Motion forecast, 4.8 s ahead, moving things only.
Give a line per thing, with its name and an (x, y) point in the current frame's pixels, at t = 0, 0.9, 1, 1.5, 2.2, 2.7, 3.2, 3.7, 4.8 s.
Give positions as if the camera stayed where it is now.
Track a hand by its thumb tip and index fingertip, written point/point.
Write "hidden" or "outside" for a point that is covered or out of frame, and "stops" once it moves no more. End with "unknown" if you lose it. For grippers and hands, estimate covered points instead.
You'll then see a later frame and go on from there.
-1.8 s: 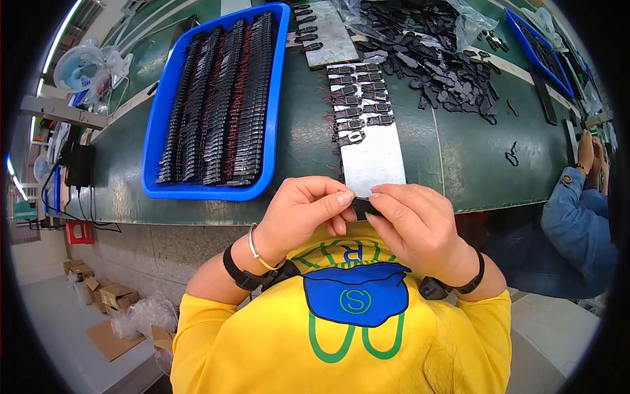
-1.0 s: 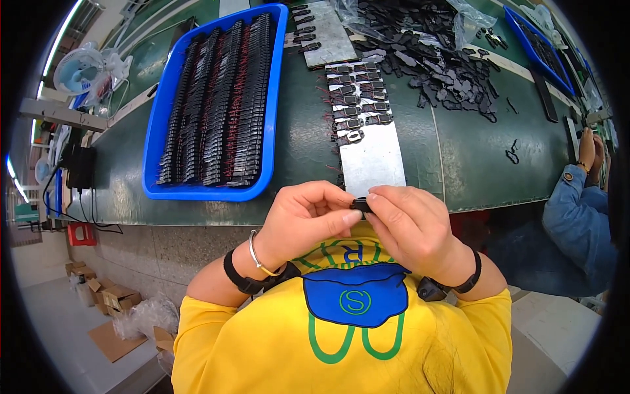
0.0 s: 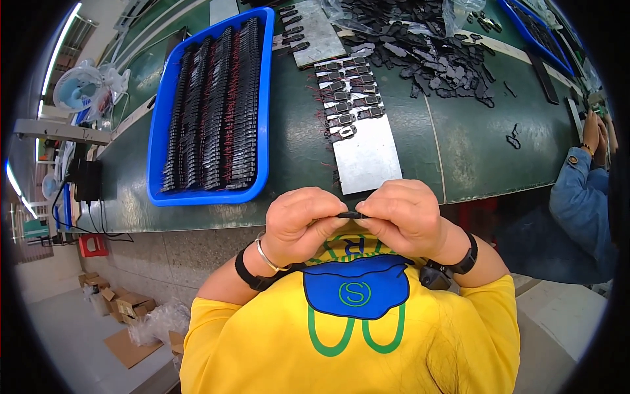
black speaker module with red wires: (350, 215) (340, 224) (329, 230) (187, 189) (199, 188) hidden hidden hidden hidden
black speaker module with red wires: (370, 113) (370, 113) (370, 113) (370, 113) (370, 113) (370, 113) (374, 112) (373, 167) (378, 199)
left hand: (345, 222)/(343, 210) (326, 230)/(332, 218) (306, 234)/(310, 223) (177, 198)/(183, 187) (179, 203)/(192, 190) (285, 252)/(300, 245) (325, 238)/(336, 233) (343, 188)/(351, 175) (355, 203)/(365, 191)
right hand: (361, 221)/(364, 209) (350, 230)/(349, 215) (353, 232)/(347, 214) (440, 174)/(440, 168) (447, 176)/(448, 172) (430, 100)/(429, 86) (381, 122)/(377, 108) (386, 179)/(390, 164) (386, 210)/(385, 198)

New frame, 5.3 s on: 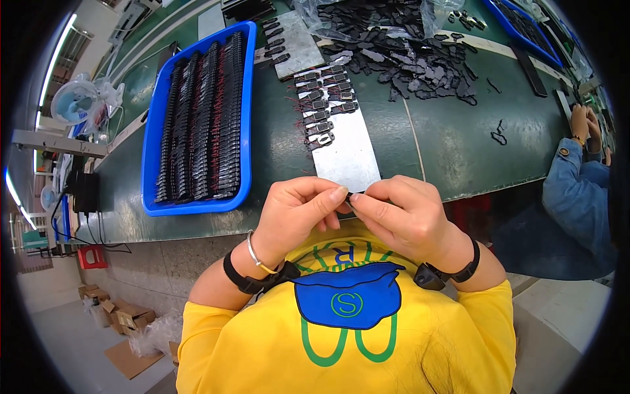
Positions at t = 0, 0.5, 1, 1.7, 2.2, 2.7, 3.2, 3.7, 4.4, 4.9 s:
black speaker module with red wires: (349, 199) (354, 201) (330, 211) (333, 207) (336, 204) (343, 196) (334, 201) (339, 204) (335, 215) (336, 215)
black plastic cover: (498, 139) (498, 139) (498, 139) (480, 142) (478, 140) (366, 199) (343, 202) (343, 203) (338, 213) (338, 215)
left hand: (337, 194)/(345, 193) (333, 190)/(342, 195) (300, 198)/(307, 202) unknown
right hand: (365, 208)/(360, 200) (364, 209)/(362, 193) (493, 152)/(499, 140) (485, 147)/(483, 139) (480, 147)/(481, 134) (379, 207)/(373, 186) (364, 210)/(356, 194) (362, 209)/(355, 192) (351, 226)/(351, 208) (346, 224)/(348, 212)

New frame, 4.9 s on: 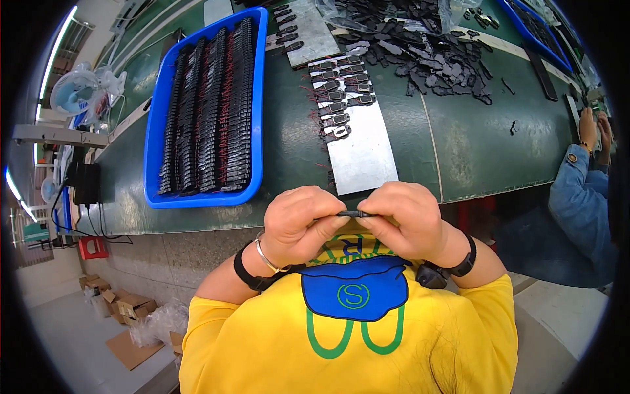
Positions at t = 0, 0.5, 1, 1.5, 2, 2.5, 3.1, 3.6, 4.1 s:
black speaker module with red wires: (353, 214) (346, 210) (353, 228) (155, 192) (169, 195) (174, 192) hidden hidden hidden
black speaker module with red wires: (361, 100) (361, 100) (361, 100) (361, 100) (361, 100) (361, 100) (361, 100) (375, 114) (374, 175)
black plastic cover: (354, 213) (348, 209) (352, 229) (154, 193) (169, 195) (174, 192) hidden hidden hidden
left hand: (345, 222)/(343, 212) (338, 223)/(335, 204) (324, 242)/(335, 228) (150, 202)/(145, 196) (162, 204)/(164, 199) (161, 204)/(168, 195) (320, 244)/(332, 242) (335, 232)/(344, 226) (346, 180)/(351, 166)
right hand: (361, 221)/(364, 210) (362, 219)/(367, 205) (360, 230)/(354, 222) (418, 178)/(417, 172) (433, 171)/(429, 168) (437, 179)/(437, 173) (390, 123)/(389, 109) (380, 120)/(381, 105) (388, 180)/(391, 164)

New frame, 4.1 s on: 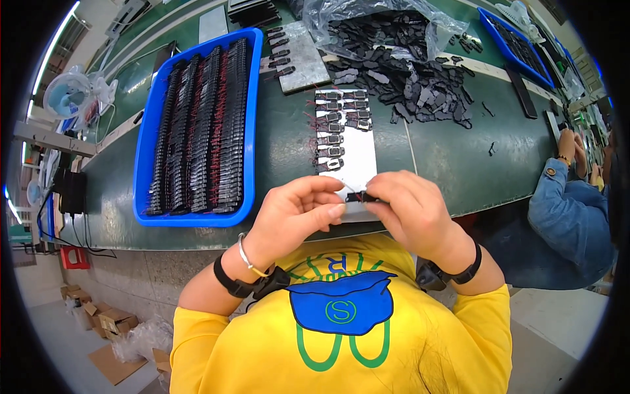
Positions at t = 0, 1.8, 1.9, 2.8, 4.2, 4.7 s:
black speaker module with red wires: (361, 198) (359, 210) (359, 211) (333, 209) (364, 216) (353, 217)
black plastic cover: (492, 149) (492, 149) (492, 149) (492, 149) (415, 182) (361, 219)
left hand: (334, 202)/(339, 190) (345, 204)/(352, 202) (346, 204)/(352, 202) (311, 201)/(319, 205) (342, 209)/(347, 212) (334, 206)/(343, 210)
right hand: (374, 202)/(377, 188) (372, 218)/(370, 212) (372, 218)/(370, 212) (449, 179)/(456, 169) (420, 193)/(423, 178) (369, 228)/(372, 215)

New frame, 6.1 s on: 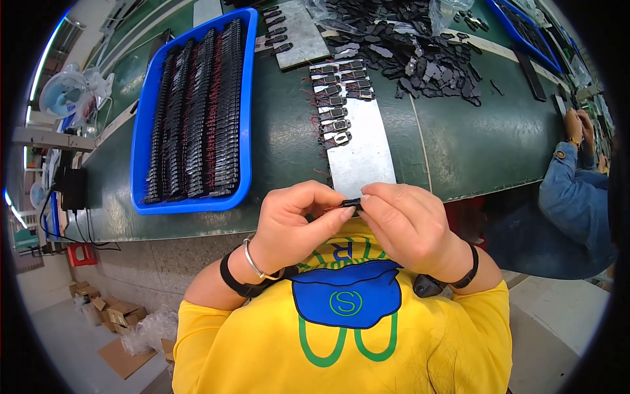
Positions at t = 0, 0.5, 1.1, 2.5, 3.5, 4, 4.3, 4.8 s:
black speaker module with red wires: (352, 204) (350, 213) (341, 213) (348, 216) (257, 236) (161, 149) (180, 119) (191, 122)
black plastic cover: (353, 202) (354, 212) (345, 212) (352, 217) (243, 243) (158, 150) (178, 119) (189, 122)
left hand: (344, 216)/(344, 205) (339, 218)/(338, 210) (345, 223)/(343, 206) (338, 227)/(340, 210) (249, 241)/(246, 230) (156, 160)/(154, 150) (175, 129)/(174, 120) (185, 129)/(185, 118)
right hand: (370, 211)/(369, 197) (361, 223)/(364, 204) (363, 221)/(366, 209) (361, 224)/(367, 213) (351, 227)/(348, 221) (437, 165)/(438, 160) (434, 166)/(435, 162) (433, 169)/(433, 164)

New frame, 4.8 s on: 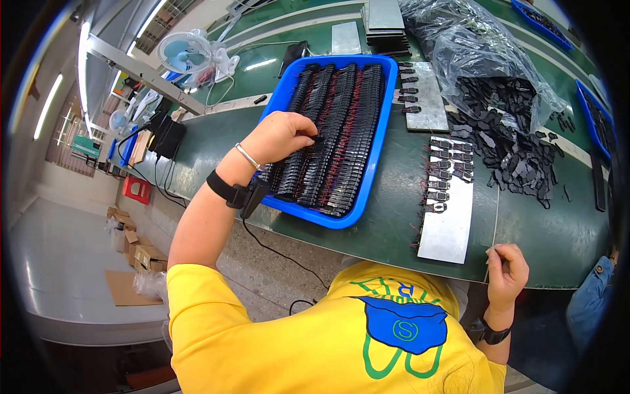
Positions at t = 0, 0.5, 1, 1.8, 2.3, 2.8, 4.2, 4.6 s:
black speaker module with red wires: (318, 140) (318, 138) (292, 91) hidden hidden hidden hidden hidden
black plastic cover: (318, 140) (318, 138) (292, 91) hidden hidden hidden hidden hidden
left hand: (311, 143)/(313, 134) (312, 141)/(315, 132) (287, 96)/(284, 93) (295, 74)/(291, 70) (293, 74)/(293, 71) (291, 73)/(292, 70) (298, 72)/(302, 66) (297, 72)/(301, 66)

